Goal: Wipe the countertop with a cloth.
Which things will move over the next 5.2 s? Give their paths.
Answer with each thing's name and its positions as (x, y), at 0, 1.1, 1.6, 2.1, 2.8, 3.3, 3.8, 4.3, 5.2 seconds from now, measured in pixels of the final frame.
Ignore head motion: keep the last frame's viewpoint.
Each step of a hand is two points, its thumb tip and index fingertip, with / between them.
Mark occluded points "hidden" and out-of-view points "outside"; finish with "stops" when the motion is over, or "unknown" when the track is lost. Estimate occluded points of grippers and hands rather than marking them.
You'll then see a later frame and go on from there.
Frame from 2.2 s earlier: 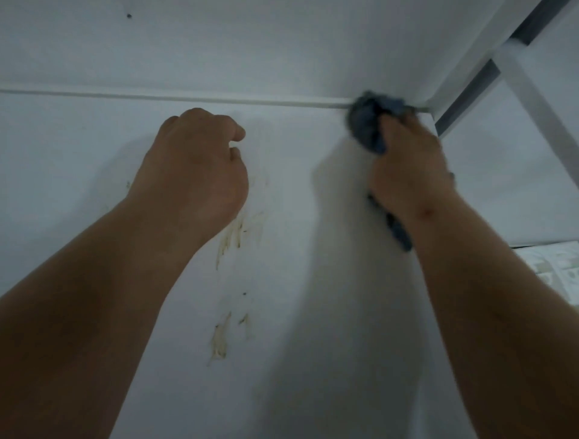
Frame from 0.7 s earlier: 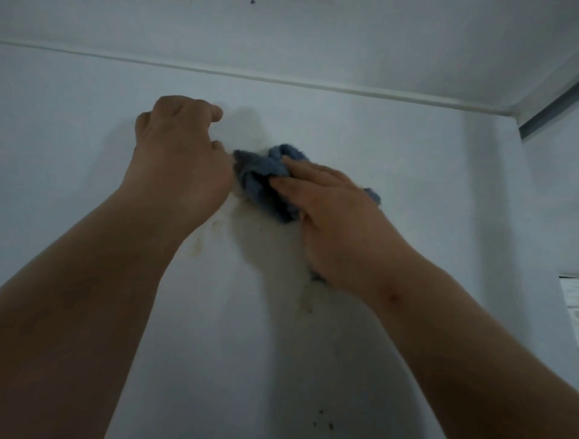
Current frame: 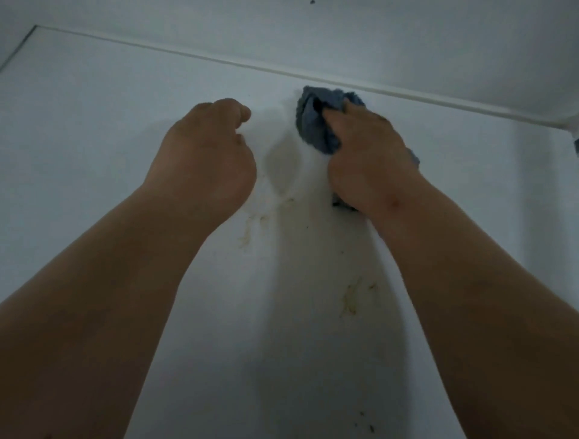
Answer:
blue cleaning cloth: (324, 122) (232, 78) (247, 113) (259, 137) (315, 130) (266, 90) (214, 136) (216, 220) (353, 127)
left hand: (229, 126)/(239, 95) (159, 109)/(169, 74) (195, 118)/(202, 99) (212, 110)/(216, 116) (205, 124)/(207, 105) (161, 124)/(174, 105) (168, 132)/(189, 121) (170, 155)/(193, 137) (188, 154)/(208, 133)
right hand: (340, 147)/(318, 102) (250, 96)/(227, 58) (274, 121)/(240, 95) (283, 133)/(241, 105) (336, 138)/(315, 113) (284, 106)/(268, 88) (232, 179)/(206, 172) (250, 253)/(217, 238) (370, 150)/(366, 125)

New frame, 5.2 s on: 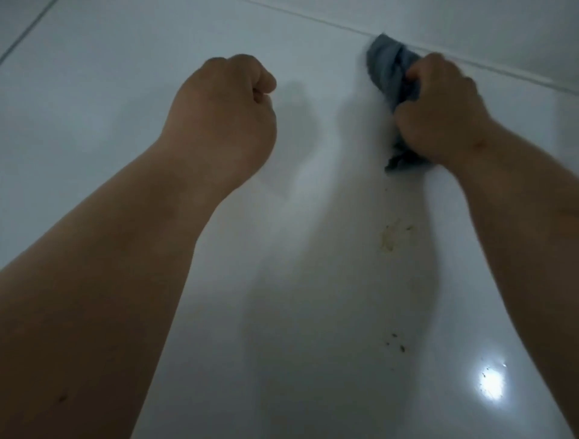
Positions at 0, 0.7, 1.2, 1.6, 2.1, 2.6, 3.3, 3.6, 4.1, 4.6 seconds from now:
blue cleaning cloth: (398, 81) (246, 114) (239, 139) (278, 172) (308, 275) (343, 301) (381, 306) (354, 337) (396, 352) (402, 395)
left hand: (250, 81)/(266, 67) (184, 108)/(207, 89) (160, 140)/(176, 113) (243, 172)/(239, 153) (291, 200)/(306, 185) (318, 255)/(327, 236) (336, 291)/(348, 274) (345, 296)/(359, 254) (367, 344)/(375, 305) (375, 395)/(390, 356)
right hand: (414, 104)/(411, 81) (271, 127)/(231, 76) (261, 144)/(232, 127) (295, 168)/(260, 156) (313, 267)/(279, 247) (336, 301)/(300, 271) (416, 316)/(375, 261) (370, 373)/(327, 303) (431, 388)/(398, 304) outside/(416, 341)

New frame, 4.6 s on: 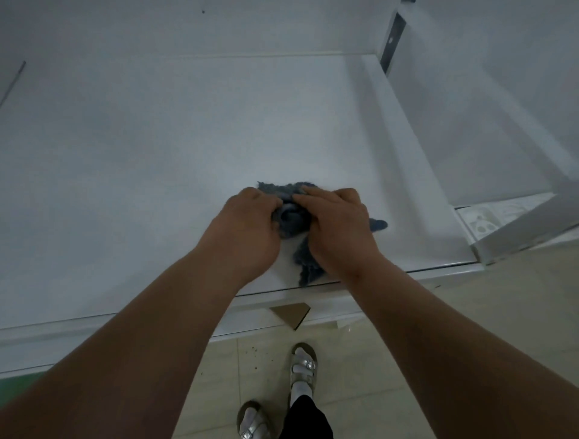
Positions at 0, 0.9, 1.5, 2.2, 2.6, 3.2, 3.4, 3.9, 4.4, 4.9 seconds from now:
blue cleaning cloth: (293, 217) (279, 303) (314, 345) (212, 376) (185, 416) hidden (60, 258) (131, 294) (172, 257) (136, 243)
left hand: (274, 217)/(281, 202) (252, 267)/(254, 257) (271, 241)/(275, 243) (172, 325)/(162, 336) (138, 334)/(135, 324) unknown
right hand: (317, 224)/(295, 193) (290, 296)/(269, 291) (324, 307)/(317, 254) (262, 323)/(263, 325) (249, 362)/(266, 368) unknown

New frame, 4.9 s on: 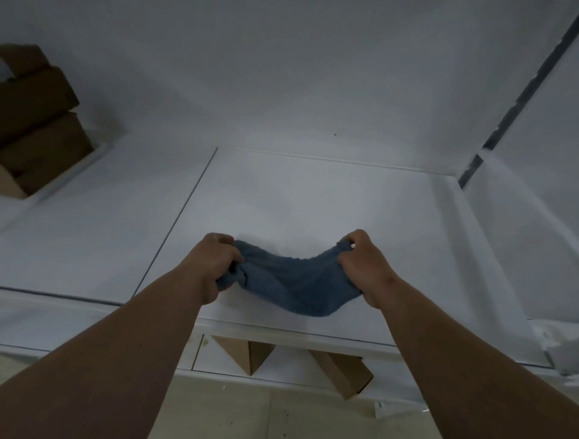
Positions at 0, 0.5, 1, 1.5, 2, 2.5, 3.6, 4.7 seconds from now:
blue cleaning cloth: (294, 282) (145, 233) (52, 247) (47, 248) (45, 209) outside (12, 192) outside
left hand: (241, 258)/(240, 242) (141, 188)/(166, 204) (31, 216)/(60, 198) (33, 211)/(42, 216) (24, 195)/(50, 163) outside/(25, 186) outside/(15, 147) outside
right hand: (345, 254)/(339, 245) (136, 228)/(152, 184) (67, 236)/(85, 209) (64, 223)/(65, 222) (65, 211)/(85, 192) outside/(35, 198) (49, 171)/(36, 160) (14, 99)/(23, 111)

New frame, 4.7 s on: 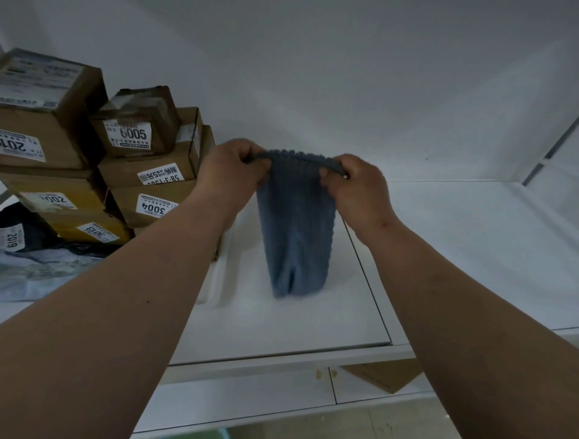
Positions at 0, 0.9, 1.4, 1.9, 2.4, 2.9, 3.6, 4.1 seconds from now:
blue cleaning cloth: (297, 222) (295, 293) (293, 276) (291, 270) (292, 279) (289, 288) (196, 272) (166, 280)
left hand: (264, 162)/(270, 164) (271, 322)/(271, 318) (286, 280)/(273, 263) (266, 290)/(267, 293) (266, 266)/(262, 245) (260, 288)/(260, 285) (171, 269)/(172, 251) (146, 275)/(154, 272)
right hand: (322, 169)/(322, 178) (325, 316)/(322, 309) (315, 281)/(313, 267) (315, 288)/(308, 289) (315, 266)/(315, 245) (309, 281)/(311, 278) (225, 261)/(228, 249) (198, 281)/(194, 274)

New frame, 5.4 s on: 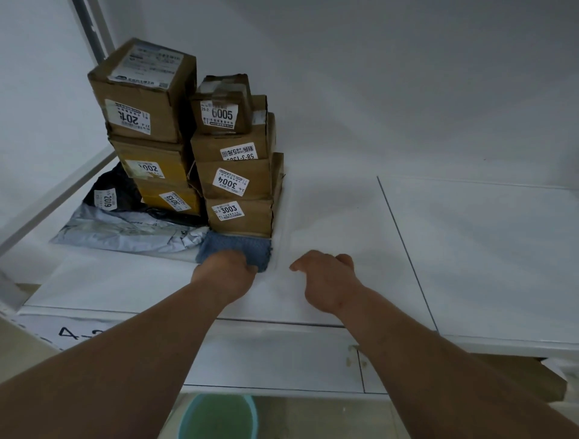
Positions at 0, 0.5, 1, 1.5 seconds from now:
left hand: (249, 261)/(239, 266) (239, 282)/(238, 262) (185, 290)/(191, 256) (215, 296)/(219, 264)
right hand: (311, 280)/(289, 260) (318, 298)/(297, 270) (246, 305)/(240, 266) (275, 296)/(267, 267)

